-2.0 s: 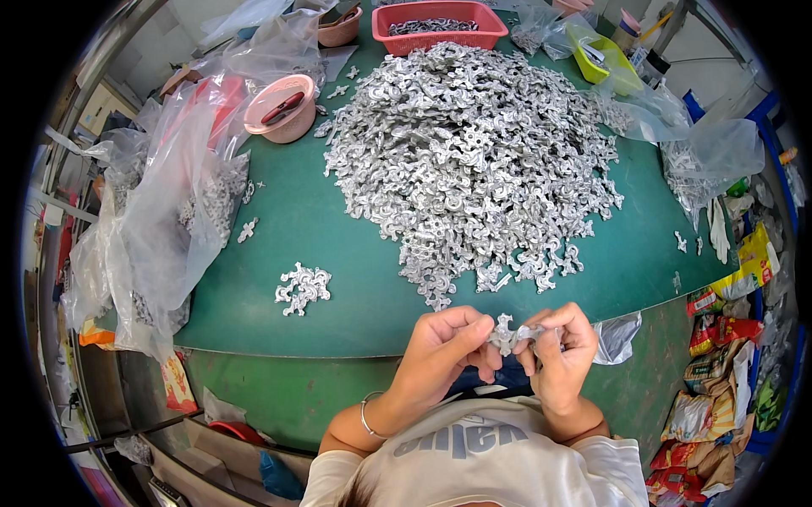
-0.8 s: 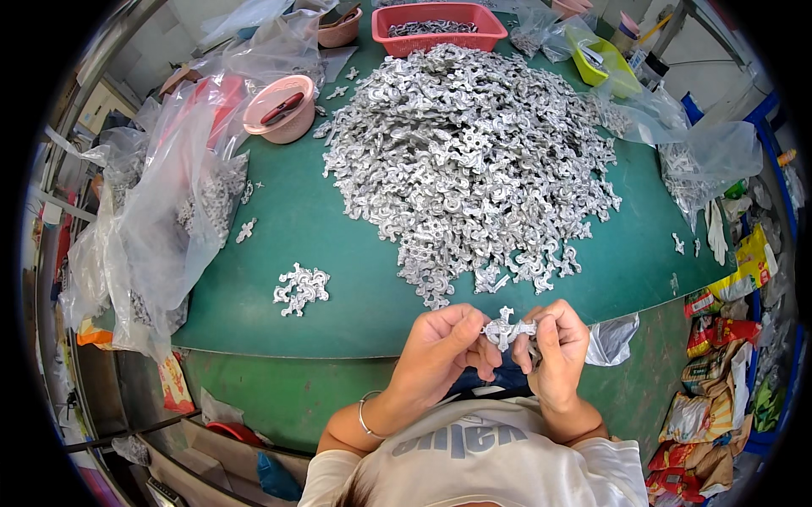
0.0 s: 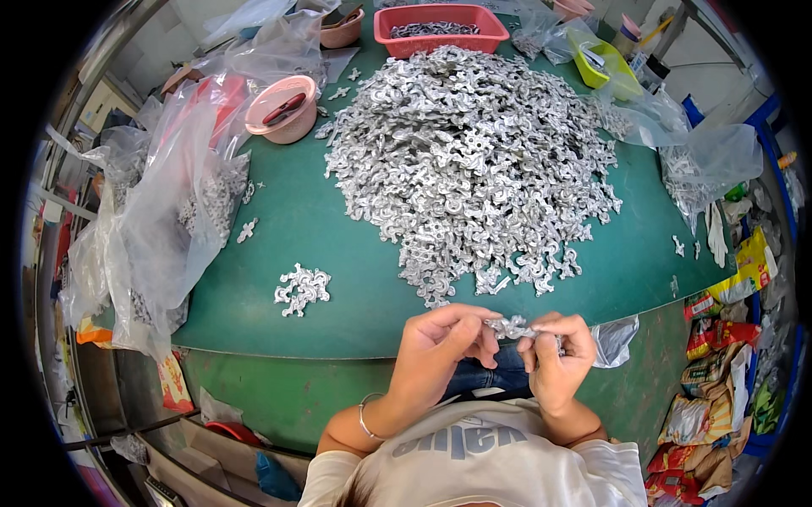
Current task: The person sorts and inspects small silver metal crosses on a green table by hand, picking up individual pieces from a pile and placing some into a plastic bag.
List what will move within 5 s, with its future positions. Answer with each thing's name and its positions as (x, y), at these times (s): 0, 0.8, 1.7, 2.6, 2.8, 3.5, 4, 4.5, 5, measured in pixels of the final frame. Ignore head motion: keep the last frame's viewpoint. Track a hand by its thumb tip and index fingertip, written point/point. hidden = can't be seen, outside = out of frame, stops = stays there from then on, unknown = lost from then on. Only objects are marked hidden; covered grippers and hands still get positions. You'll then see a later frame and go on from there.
silver metal cross: (511, 327) (507, 336) (503, 335) (511, 336) (513, 338) stops
handful of silver metal crosses: (558, 345) (558, 361) (555, 366) (559, 363) (561, 363) (565, 357) (568, 351) (570, 358) (568, 367)
left hand: (474, 322)/(494, 320) (480, 340)/(490, 317) (495, 347)/(488, 321) (482, 329)/(497, 314) (486, 327)/(505, 319) (484, 321)/(505, 322) (485, 322)/(501, 333) (487, 330)/(501, 334) (503, 353)/(509, 325)
right hand: (536, 331)/(536, 333) (518, 356)/(535, 337) (515, 357)/(528, 343) (519, 357)/(536, 340) (517, 364)/(537, 344) (532, 352)/(542, 340) (548, 341)/(545, 337) (550, 347)/(547, 341) (533, 360)/(544, 350)

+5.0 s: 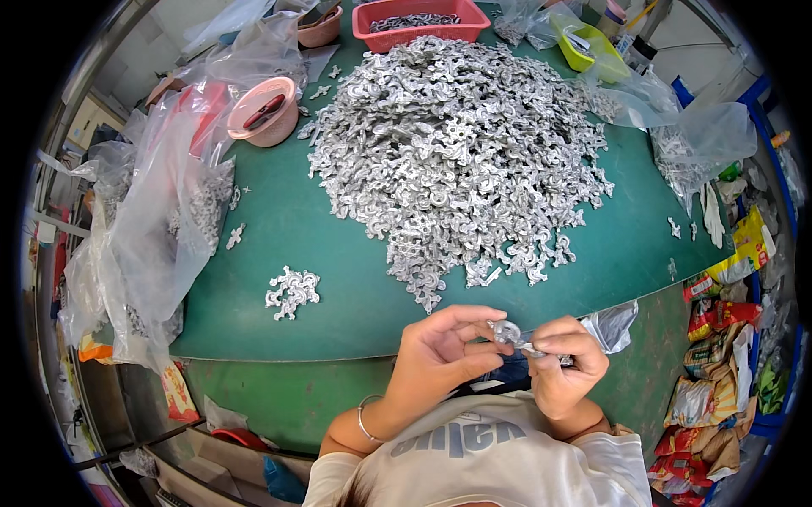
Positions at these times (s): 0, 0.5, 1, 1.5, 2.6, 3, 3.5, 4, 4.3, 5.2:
silver metal cross: (509, 335) (511, 342) (510, 345) (511, 349) (508, 348) (500, 345) (502, 349) (502, 350) (500, 345) (506, 336)
handful of silver metal crosses: (563, 360) (560, 370) hidden hidden (547, 341) (551, 344) (549, 365) (551, 363) (552, 357) (560, 355)
left hand: (495, 349)/(500, 319) (499, 351)/(508, 317) (504, 343)/(517, 310) (502, 346)/(514, 315) (497, 354)/(507, 310) (491, 343)/(506, 309) (493, 349)/(508, 315) (491, 351)/(507, 314) (489, 350)/(501, 311) (494, 350)/(487, 323)
right hand: (527, 355)/(538, 343) (515, 369)/(535, 355) (487, 389)/(515, 369) (483, 393)/(511, 373) (513, 349)/(516, 340) (517, 340)/(516, 329) (504, 358)/(510, 345) (506, 359)/(516, 350) (507, 354)/(519, 344) (523, 357)/(531, 337)

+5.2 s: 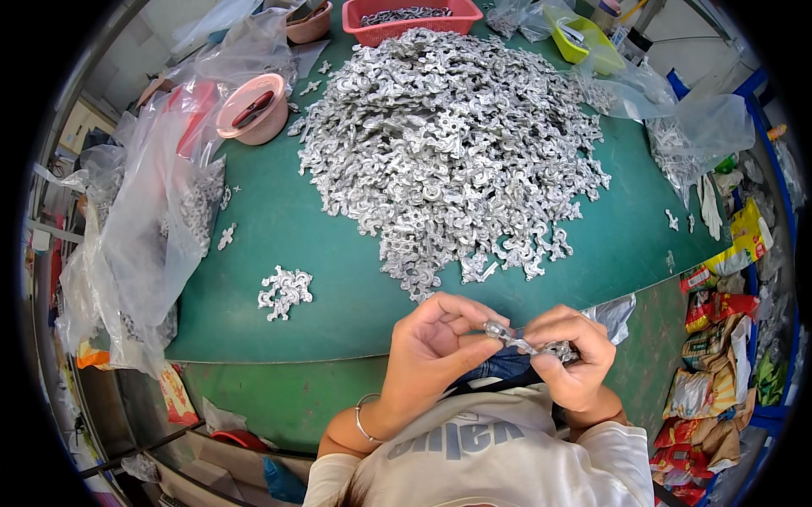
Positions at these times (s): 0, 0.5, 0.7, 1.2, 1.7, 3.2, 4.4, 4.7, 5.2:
silver metal cross: (504, 335) (504, 333) (504, 332) (506, 335) (508, 333) (542, 324) (542, 336) stops
handful of silver metal crosses: (560, 352) (559, 354) (558, 354) (566, 348) (564, 346) (591, 335) (583, 332) stops
left hand: (492, 348)/(484, 321) (497, 343)/(479, 324) (496, 344)/(479, 323) (493, 349)/(488, 324) (492, 346)/(489, 324) (524, 343)/(533, 305) (526, 345)/(528, 326) (523, 336)/(527, 327) (512, 320)/(523, 328)
right hand: (522, 356)/(529, 334) (523, 355)/(529, 332) (523, 355)/(528, 332) (530, 347)/(535, 331) (534, 347)/(536, 327) (572, 335)/(564, 320) (575, 331)/(562, 328) stops

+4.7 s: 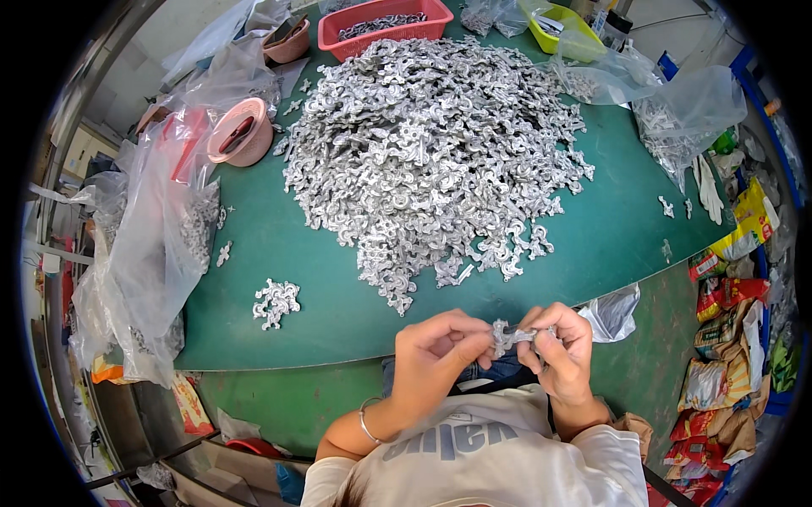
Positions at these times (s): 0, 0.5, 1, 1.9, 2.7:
silver metal cross: (507, 337) (504, 333) (528, 336) hidden hidden
handful of silver metal crosses: (551, 335) (554, 334) (543, 332) (558, 261) (569, 263)
left hand: (485, 339)/(490, 330) (473, 323)/(488, 331) (505, 343)/(508, 329) (490, 317)/(494, 298) (494, 316)/(500, 299)
right hand: (540, 335)/(529, 333) (539, 329)/(533, 334) (553, 310)/(535, 314) (548, 257)/(554, 243) (553, 258)/(556, 252)

